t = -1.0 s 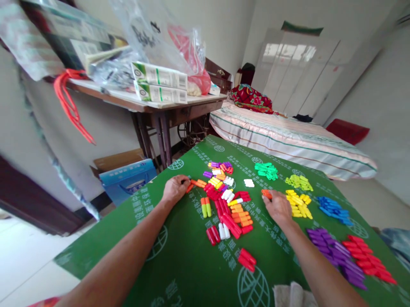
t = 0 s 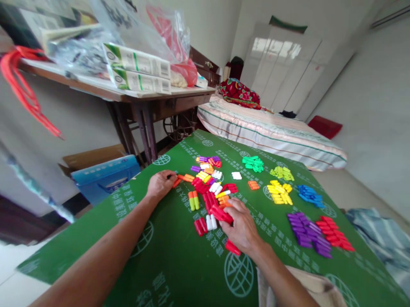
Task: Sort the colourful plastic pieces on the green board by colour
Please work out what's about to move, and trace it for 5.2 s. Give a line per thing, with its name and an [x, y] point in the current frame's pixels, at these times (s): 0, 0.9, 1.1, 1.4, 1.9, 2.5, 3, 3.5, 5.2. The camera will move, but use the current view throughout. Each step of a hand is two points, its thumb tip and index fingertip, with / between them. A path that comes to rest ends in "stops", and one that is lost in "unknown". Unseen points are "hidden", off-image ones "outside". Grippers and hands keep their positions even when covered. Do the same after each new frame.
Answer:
bunch of bright red pieces: [222, 214] [332, 228] [332, 230] hidden hidden hidden hidden hidden hidden
bright red piece: [233, 215] [233, 215] [233, 215] [233, 215] [231, 219] [245, 220] hidden hidden hidden
small bunch of bright red pieces: [233, 248] [233, 248] [233, 248] [233, 248] [233, 248] [233, 248] [233, 248] [233, 248] [327, 215]
right hand: [223, 221]/[220, 216] [341, 233]/[333, 225] [342, 234]/[332, 226] [312, 224]/[305, 217] [238, 222]/[233, 224] [250, 221]/[248, 223] [334, 219]/[330, 213] unknown

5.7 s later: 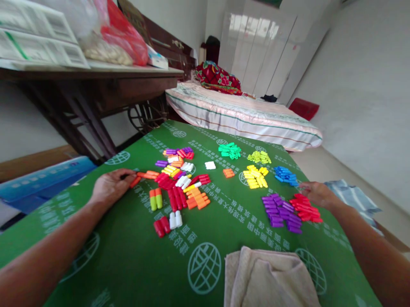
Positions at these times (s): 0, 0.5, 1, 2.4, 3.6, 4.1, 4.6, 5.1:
bunch of orange pieces: [202, 200] [202, 200] [200, 205] [218, 205] [228, 178] stops
pair of orange pieces: [192, 203] [192, 203] [192, 203] [191, 219] hidden [217, 175] stops
left hand: [135, 177]/[134, 176] [133, 180]/[135, 180] [131, 181]/[136, 181] [189, 228]/[190, 231] unknown
right hand: [300, 191]/[297, 189] [227, 216]/[221, 212] [196, 214]/[193, 203] [213, 211]/[213, 199] [228, 180]/[226, 178] [228, 187]/[228, 182] [230, 200]/[228, 202] [224, 204]/[221, 205]

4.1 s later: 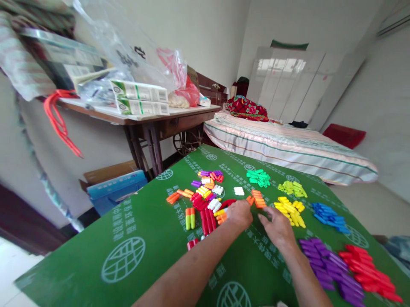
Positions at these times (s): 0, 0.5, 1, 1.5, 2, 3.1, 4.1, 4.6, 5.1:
white piece: hidden [220, 190] [220, 190] [220, 188] hidden hidden [239, 187] stops
left hand: [250, 215]/[249, 210] [205, 209]/[205, 212] [226, 211]/[226, 209] [229, 210]/[227, 205] [229, 203]/[228, 208] [239, 195]/[236, 191] [226, 185]/[223, 183] [219, 205]/[216, 204] [229, 212]/[232, 205]
right hand: [261, 215]/[261, 210] [265, 231]/[261, 233] [258, 235]/[253, 235] stops

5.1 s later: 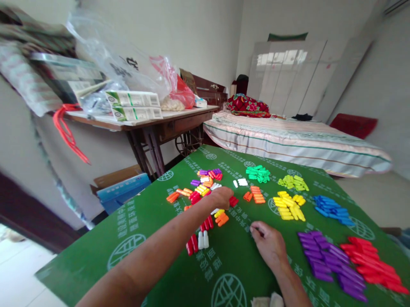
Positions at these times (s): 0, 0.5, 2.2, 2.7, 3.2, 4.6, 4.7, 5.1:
small bunch of dark red pieces: [233, 201] [239, 212] [261, 221] [261, 221] [259, 221] [263, 219] stops
bunch of dark red pieces: [207, 223] [207, 223] [207, 223] [209, 223] [213, 221] [270, 234] [269, 235] [262, 235]
left hand: [227, 208]/[230, 201] [229, 208]/[237, 209] [194, 222]/[205, 218] [198, 222]/[209, 221] [203, 228]/[209, 223] [261, 240]/[257, 228] [259, 243]/[256, 230] [239, 244]/[239, 237]
right hand: [253, 228]/[250, 229] [257, 223]/[253, 225] [267, 228]/[267, 225] [270, 227]/[270, 222] [255, 226]/[259, 217] [270, 240]/[269, 226] [270, 240]/[269, 226] [269, 236]/[272, 226]

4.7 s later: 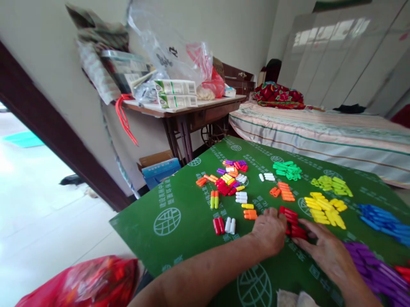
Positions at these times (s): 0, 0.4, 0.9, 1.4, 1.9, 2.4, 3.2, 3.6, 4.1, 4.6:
pair of dark red pieces: [219, 225] [219, 225] [224, 227] [252, 222] [263, 216] [272, 212] stops
bunch of white pieces: [242, 197] [242, 197] [242, 197] [242, 197] [242, 197] [244, 196] [258, 185] [261, 179] stops
left hand: [284, 235]/[281, 222] [265, 232]/[264, 225] [214, 230]/[223, 230] [248, 231]/[245, 224] [277, 221]/[272, 215] [239, 199]/[243, 197] [255, 187]/[257, 187] [258, 180]/[258, 178] [256, 177]/[255, 177] [237, 197]/[239, 196]
right hand: [295, 235]/[296, 222] [296, 230]/[299, 222] [302, 225]/[304, 222] [302, 224]/[302, 221] [301, 225]/[301, 222] stops

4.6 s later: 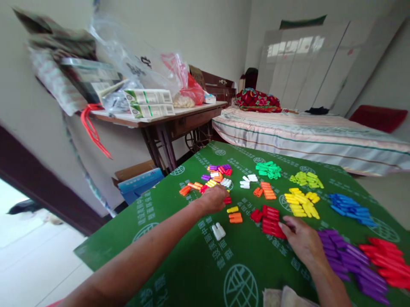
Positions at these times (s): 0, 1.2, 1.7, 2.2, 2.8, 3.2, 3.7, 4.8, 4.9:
left hand: [222, 204]/[225, 202] [242, 202]/[242, 200] [271, 213]/[270, 208] [227, 207]/[225, 208] [231, 221]/[231, 217] [233, 224]/[233, 221] [232, 225]/[234, 222] [263, 190]/[264, 188] [264, 190]/[266, 189]
right hand: [282, 223]/[282, 220] [290, 218]/[289, 216] [294, 214]/[290, 214] [290, 215]/[285, 215] stops

